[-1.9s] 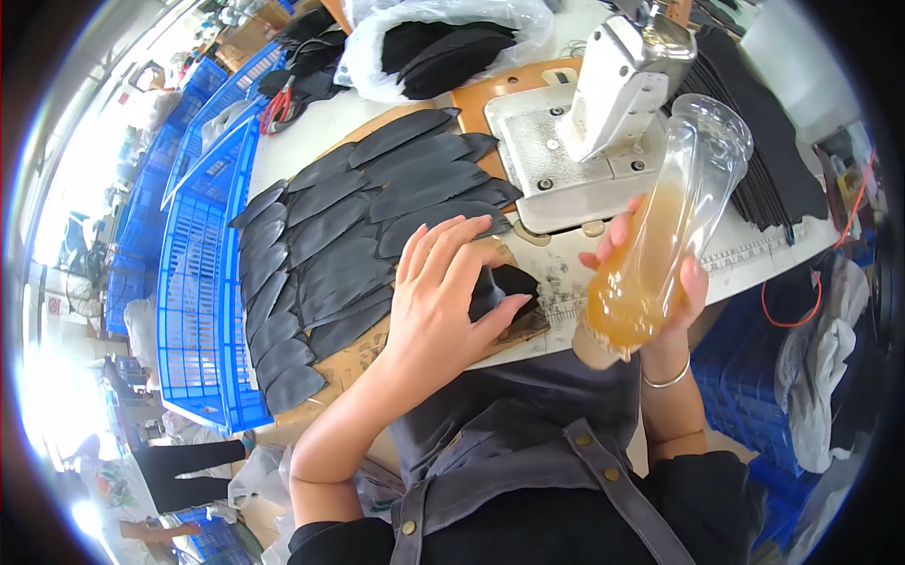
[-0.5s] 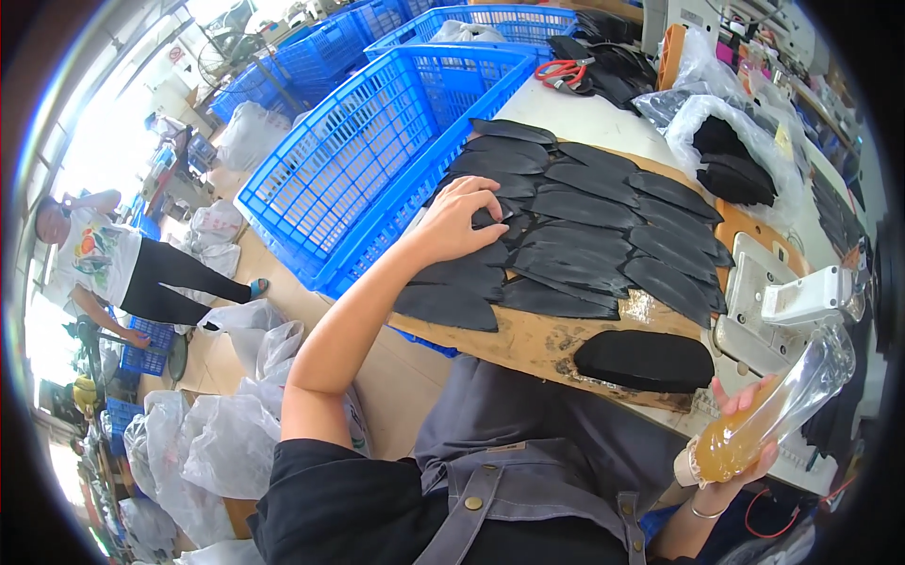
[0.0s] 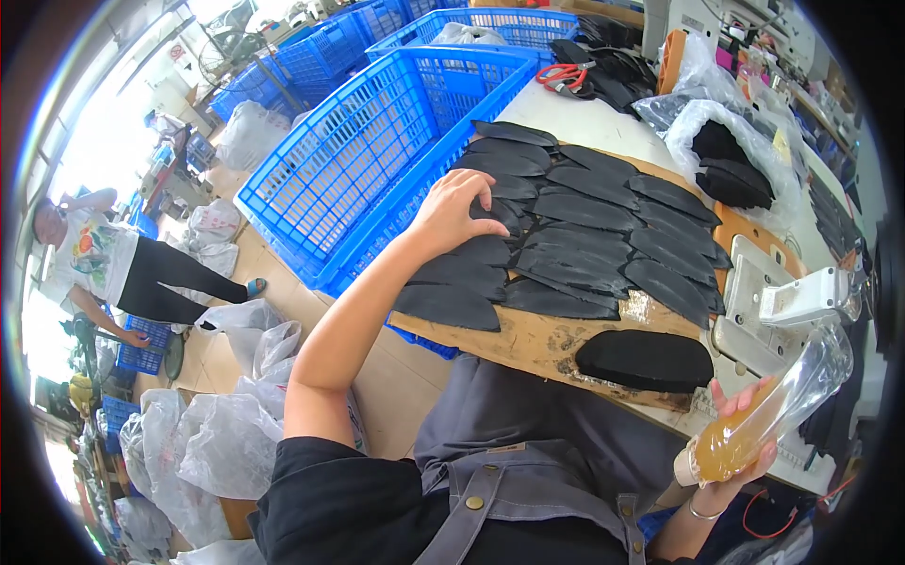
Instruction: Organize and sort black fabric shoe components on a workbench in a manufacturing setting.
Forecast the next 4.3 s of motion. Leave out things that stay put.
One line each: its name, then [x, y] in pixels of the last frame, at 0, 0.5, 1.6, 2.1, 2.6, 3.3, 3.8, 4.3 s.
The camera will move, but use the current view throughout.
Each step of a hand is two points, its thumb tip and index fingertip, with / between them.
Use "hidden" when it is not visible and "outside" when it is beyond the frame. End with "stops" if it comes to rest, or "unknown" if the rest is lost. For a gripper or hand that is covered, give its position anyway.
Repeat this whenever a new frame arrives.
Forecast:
clear plastic bottle of amber glue: [764, 410] [763, 327] [808, 378] [762, 333] [772, 404] [773, 402] [771, 402] [756, 392]
black leaf-shaped fabric piece: [645, 356] [645, 356] [645, 356] [645, 356] [645, 356] [667, 359] [684, 368] [683, 355]
left hand: [504, 229]/[491, 204] [582, 371]/[595, 358] [577, 366]/[587, 357] [576, 362]/[584, 358] [664, 382]/[691, 340] [679, 376]/[696, 347] [693, 379]/[704, 361] [691, 358]/[691, 341]
right hand: [775, 447]/[763, 371] [703, 356]/[757, 286] [761, 367]/[817, 336] [685, 358]/[746, 321] [782, 412]/[776, 380] [777, 411]/[766, 376] [773, 431]/[758, 372] [760, 432]/[747, 363]

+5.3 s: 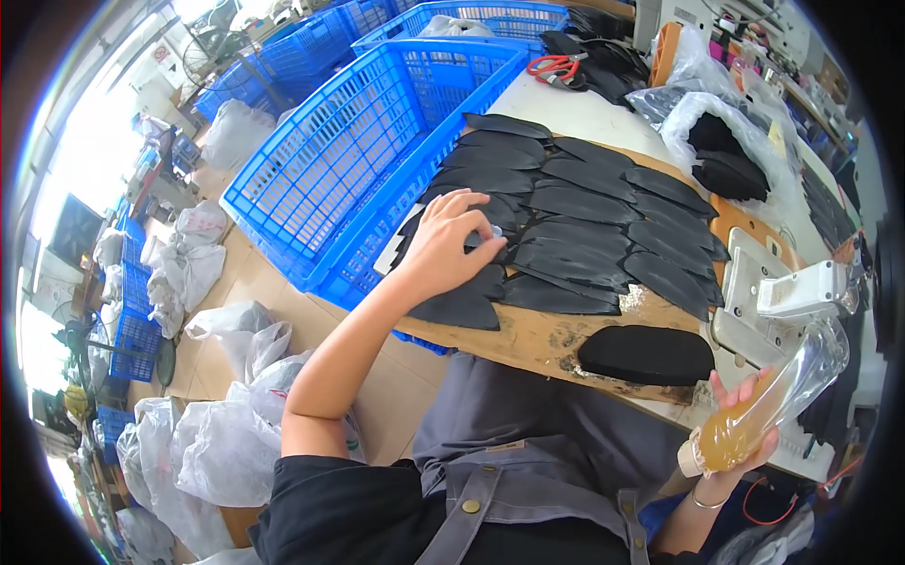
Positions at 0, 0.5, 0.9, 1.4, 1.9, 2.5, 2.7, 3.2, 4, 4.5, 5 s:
clear plastic bottle of amber glue: [764, 400] [767, 405] [780, 335] [688, 287] [676, 252] [795, 479] [778, 539] [783, 528] [761, 485] [771, 455] [760, 457]
left hand: [495, 247]/[480, 240] [488, 260]/[461, 227] [576, 378]/[597, 357] [573, 372]/[590, 357] [564, 350]/[570, 346] [575, 341]/[578, 337] [578, 351]/[585, 346] [578, 351]/[584, 346] [564, 347]/[568, 343] [572, 362]/[581, 356] [575, 355]/[575, 351]
right hand: [777, 435]/[764, 361] [777, 446]/[768, 366] [719, 361]/[774, 301] [599, 350]/[667, 278] [644, 318]/[704, 267] [789, 469]/[801, 466] [782, 539]/[789, 522] [788, 531]/[796, 501] [782, 490]/[776, 469] [799, 458]/[785, 433] [786, 463]/[776, 432]

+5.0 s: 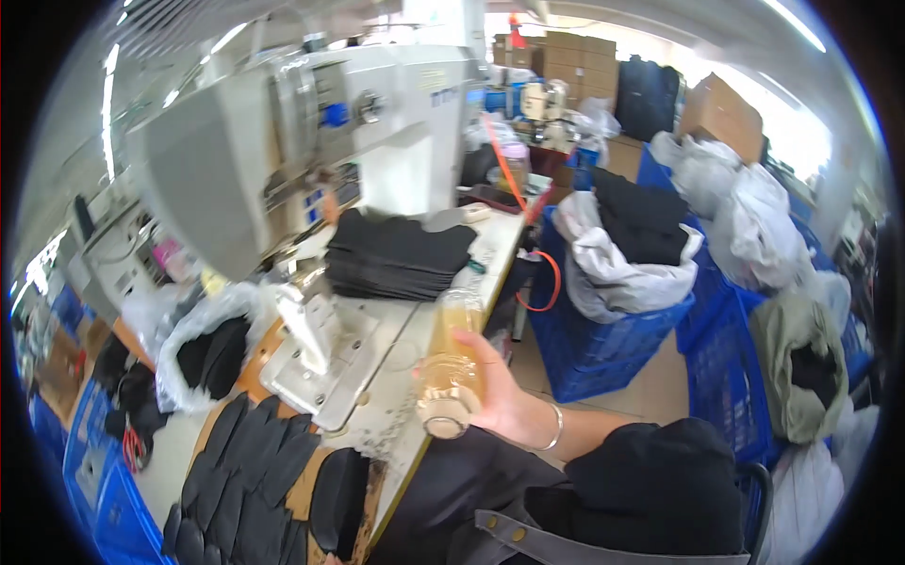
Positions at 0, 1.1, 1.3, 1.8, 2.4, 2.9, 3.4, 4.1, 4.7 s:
clear plastic bottle of amber glue: [452, 364] [330, 442] [356, 358] [411, 354] [405, 358] [370, 405] [370, 398] [315, 410] [253, 472]
black leaf-shaped fabric piece: [338, 499] [338, 499] [338, 499] [338, 499] [334, 470] [332, 465] outside outside outside
left hand: [337, 555]/[332, 555] [357, 555]/[337, 543] [352, 551]/[335, 543] [357, 501]/[313, 478] [336, 481]/[308, 466] [324, 472]/[311, 476] outside outside [362, 560]/[339, 542]
right hand: [463, 328]/[431, 347] [332, 511]/[280, 460] [353, 421]/[318, 385] [423, 333]/[392, 338] [421, 347]/[382, 351] [401, 391]/[344, 403] [394, 381]/[343, 392] [333, 440]/[296, 394] [302, 535]/[248, 477]

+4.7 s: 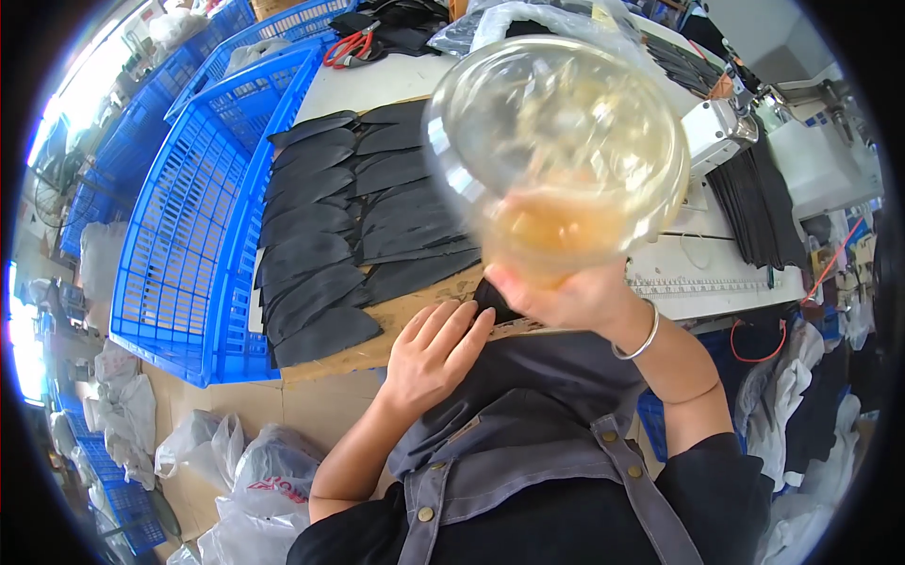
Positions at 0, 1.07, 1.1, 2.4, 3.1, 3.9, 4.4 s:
clear plastic bottle of amber glue: [554, 177] [701, 192] [704, 186] [699, 250] stops
black leaf-shaped fabric piece: [492, 297] [492, 297] [492, 297] [589, 262] [590, 252] [212, 279] [331, 339]
left hand: [473, 343]/[489, 311] [472, 333]/[486, 308] [474, 330]/[485, 308] [598, 290]/[589, 231] [597, 265]/[583, 215] [240, 284]/[226, 251] [355, 336]/[332, 336]
right hand: [500, 277]/[543, 174] [629, 245]/[660, 190] [651, 233]/[687, 185] [709, 257]/[681, 229] [710, 255]/[681, 226] stops

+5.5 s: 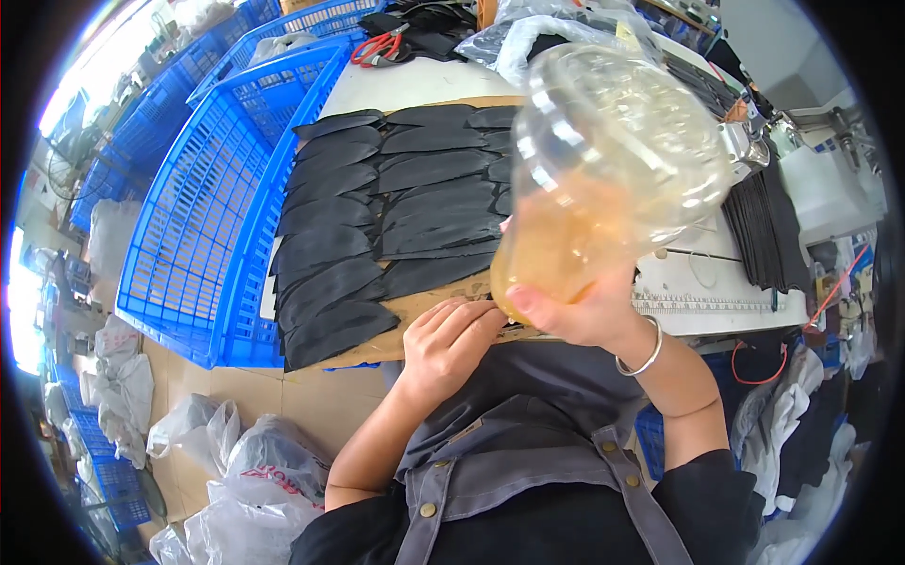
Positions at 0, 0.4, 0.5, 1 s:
clear plastic bottle of amber glue: [594, 191] [558, 171] [626, 167] [627, 203]
right hand: [510, 292]/[555, 182] [514, 271]/[555, 179] [560, 248]/[606, 172] [528, 303]/[581, 202]

